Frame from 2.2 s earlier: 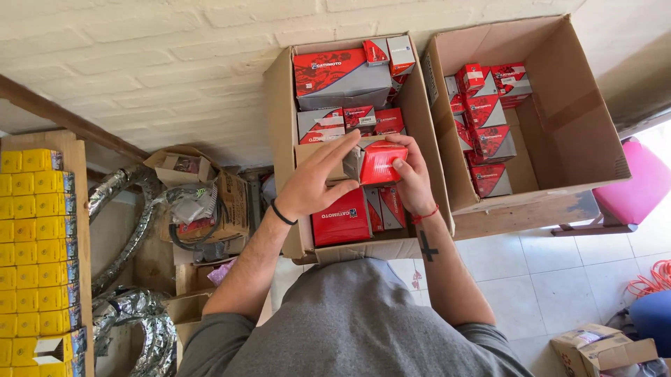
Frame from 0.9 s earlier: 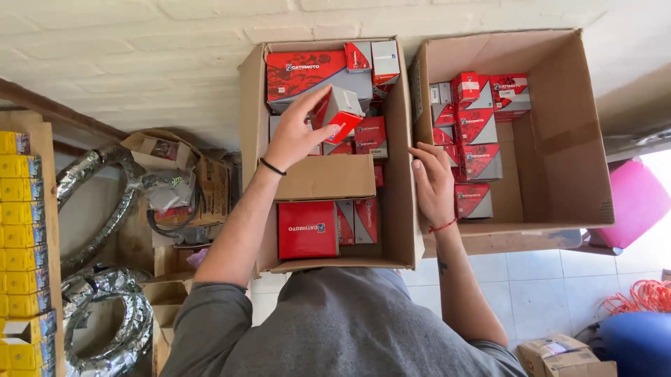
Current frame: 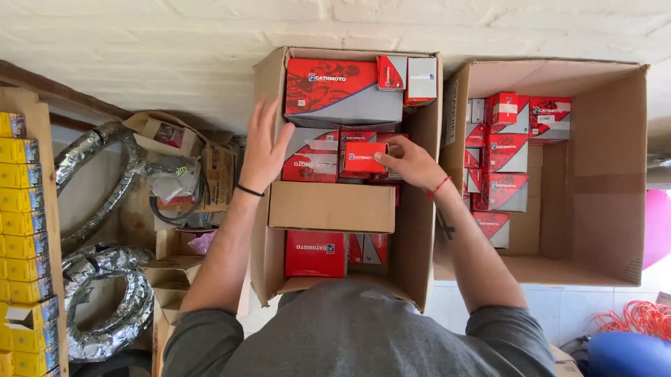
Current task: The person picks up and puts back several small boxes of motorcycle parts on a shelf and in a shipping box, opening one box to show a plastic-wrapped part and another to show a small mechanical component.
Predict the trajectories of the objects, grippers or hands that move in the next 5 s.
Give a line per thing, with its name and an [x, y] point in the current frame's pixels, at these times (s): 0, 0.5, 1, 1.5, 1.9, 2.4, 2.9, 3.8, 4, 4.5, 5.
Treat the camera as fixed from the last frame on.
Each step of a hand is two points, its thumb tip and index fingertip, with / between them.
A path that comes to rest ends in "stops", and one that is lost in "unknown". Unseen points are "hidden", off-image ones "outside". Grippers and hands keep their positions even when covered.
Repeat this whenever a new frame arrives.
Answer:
left hand: [292, 122]/[281, 97] [274, 133]/[271, 114] [274, 132]/[272, 114] [261, 132]/[268, 119] [233, 203]/[239, 191] [244, 322]/[241, 318] outside outside outside outside outside
right hand: [378, 158]/[383, 146] [364, 166]/[370, 156] [362, 166]/[382, 138] [404, 157]/[402, 140] [435, 222]/[437, 211] [325, 316]/[316, 312] [326, 317]/[328, 312] [179, 350]/[182, 344] [168, 358]/[172, 352] outside [132, 368]/[138, 365]

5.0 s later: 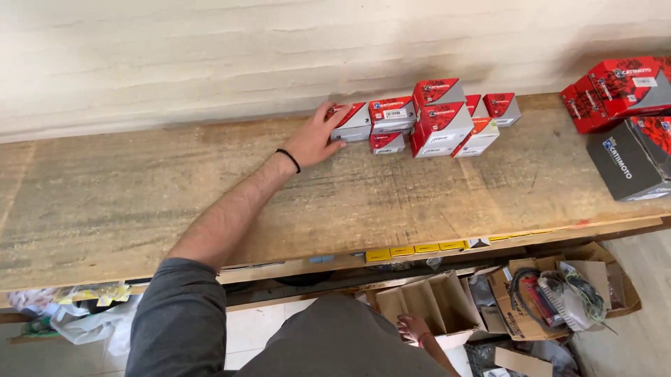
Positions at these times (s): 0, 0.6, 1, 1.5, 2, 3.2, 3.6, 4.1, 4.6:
red, grey and white flip-top parts box: [350, 121] [353, 142] [343, 145] [378, 226] [434, 339] outside outside outside outside
left hand: [344, 144]/[349, 103] [346, 163]/[349, 121] [317, 145]/[339, 136] [362, 261]/[353, 194] [406, 347]/[449, 301] outside outside outside outside
right hand: [400, 317]/[394, 315] [410, 294]/[404, 296] [410, 301]/[405, 303] [400, 338]/[403, 336] outside/[474, 368] outside outside outside outside

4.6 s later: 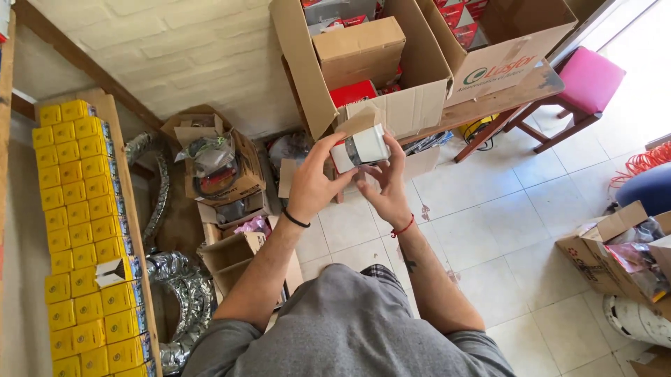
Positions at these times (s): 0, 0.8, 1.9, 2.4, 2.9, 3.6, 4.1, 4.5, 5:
red, grey and white flip-top parts box: [360, 148] outside outside outside outside outside stops
black and silver flanged intake part: hidden [398, 89] [388, 44] [367, 32] [354, 5] outside outside outside outside
clear bubble wrap bag: hidden [398, 89] [388, 44] [367, 32] [349, 3] outside outside outside outside
left hand: [355, 169]/[343, 132] [384, 108]/[392, 72] [377, 50]/[385, 32] [355, 32]/[358, 27] [338, 8]/[338, 4] outside outside outside outside
right hand: [354, 182]/[387, 137] [428, 85]/[409, 65] [399, 45]/[401, 21] [381, 32]/[381, 10] [366, 29]/[360, 19] [373, 13]/outside [374, 7]/outside [378, 9]/outside [388, 1]/outside

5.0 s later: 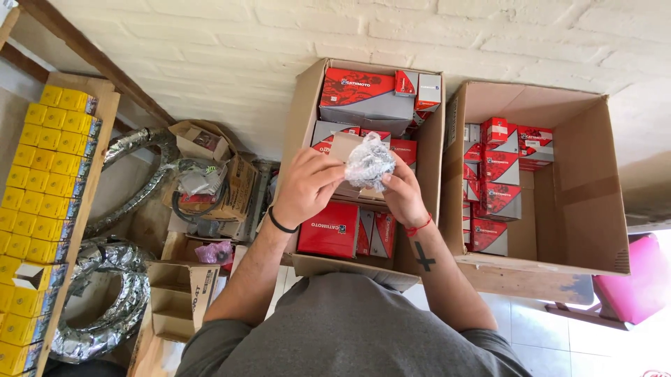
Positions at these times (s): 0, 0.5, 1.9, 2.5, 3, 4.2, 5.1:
black and silver flanged intake part: [371, 167] [368, 166] [352, 174] [341, 154] [331, 141] [343, 151] [354, 162]
clear bubble wrap bag: [369, 163] [362, 168] [351, 182] [346, 166] [334, 169] [339, 186] [342, 187]
left hand: [342, 172]/[351, 175] [339, 168]/[350, 167] [338, 169]/[348, 168] [324, 156]/[331, 154] [307, 142]/[311, 143] [323, 143]/[328, 137] [348, 150]/[349, 140]
right hand: [381, 176]/[373, 151] [369, 178]/[376, 148] [369, 157]/[367, 152] [371, 171]/[373, 145] [347, 172]/[353, 169] [345, 175]/[356, 130] [355, 174]/[356, 142]

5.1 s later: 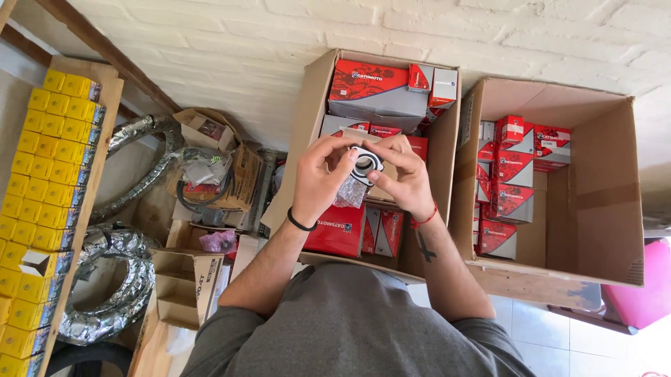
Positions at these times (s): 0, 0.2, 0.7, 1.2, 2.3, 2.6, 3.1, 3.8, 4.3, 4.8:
black and silver flanged intake part: [364, 164] [362, 156] [367, 143] [359, 151] [388, 187] [370, 188] [371, 171] [382, 151] [387, 138] [388, 142]
clear bubble wrap bag: [351, 191] [350, 187] [351, 185] [350, 185] [357, 171] [366, 171] [363, 141] [374, 137] [384, 135] [390, 151]
left hand: [358, 152]/[360, 141] [352, 145]/[354, 139] [344, 151]/[356, 140] [348, 157]/[350, 129] [344, 153]/[346, 147] [360, 156]/[360, 152] [368, 154]/[370, 153] [397, 186]/[401, 183] [376, 178]/[379, 173] [384, 181]/[380, 180]
right hand: [364, 176]/[367, 143] [370, 165]/[375, 127] [378, 160]/[378, 147] [372, 160]/[375, 152] [401, 189]/[399, 182] [389, 195]/[387, 185] [388, 180]/[386, 179] [403, 164]/[400, 163] [399, 153]/[398, 150] [401, 153]/[401, 149]

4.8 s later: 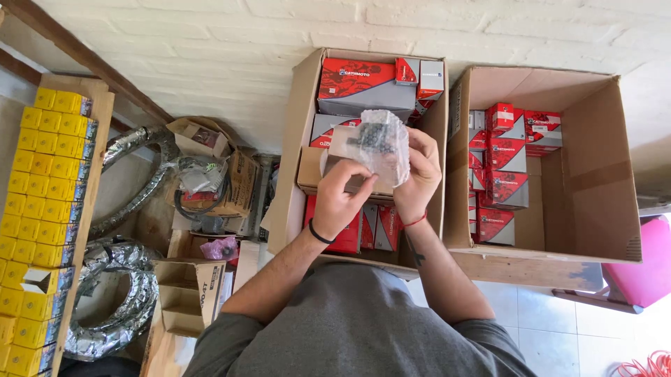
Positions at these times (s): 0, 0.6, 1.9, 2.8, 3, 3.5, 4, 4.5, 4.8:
red, grey and white flip-top parts box: [342, 155] [342, 155] [335, 168] [341, 163] [341, 162] [346, 157] [352, 159] [352, 155] [359, 154]
black and silver flanged intake part: [375, 137] [361, 155] [359, 148] [351, 170] [352, 171] hidden hidden hidden hidden
clear bubble wrap bag: [379, 147] [367, 161] [361, 149] [351, 170] [352, 171] hidden hidden hidden hidden
left hand: [375, 177]/[370, 175] [362, 175]/[379, 143] [335, 155]/[322, 156] [322, 164]/[322, 170] [327, 159]/[330, 160] [344, 165]/[338, 131] [349, 174]/[349, 171] [354, 181]/[349, 175] [355, 181]/[348, 177]
right hand: [389, 147]/[388, 143] [371, 155]/[372, 152] [362, 164]/[371, 137] [354, 165]/[361, 157] [385, 149]/[385, 149] [367, 182]/[363, 168] [371, 181]/[376, 170] [372, 178]/[370, 171] [378, 181]/[377, 172]

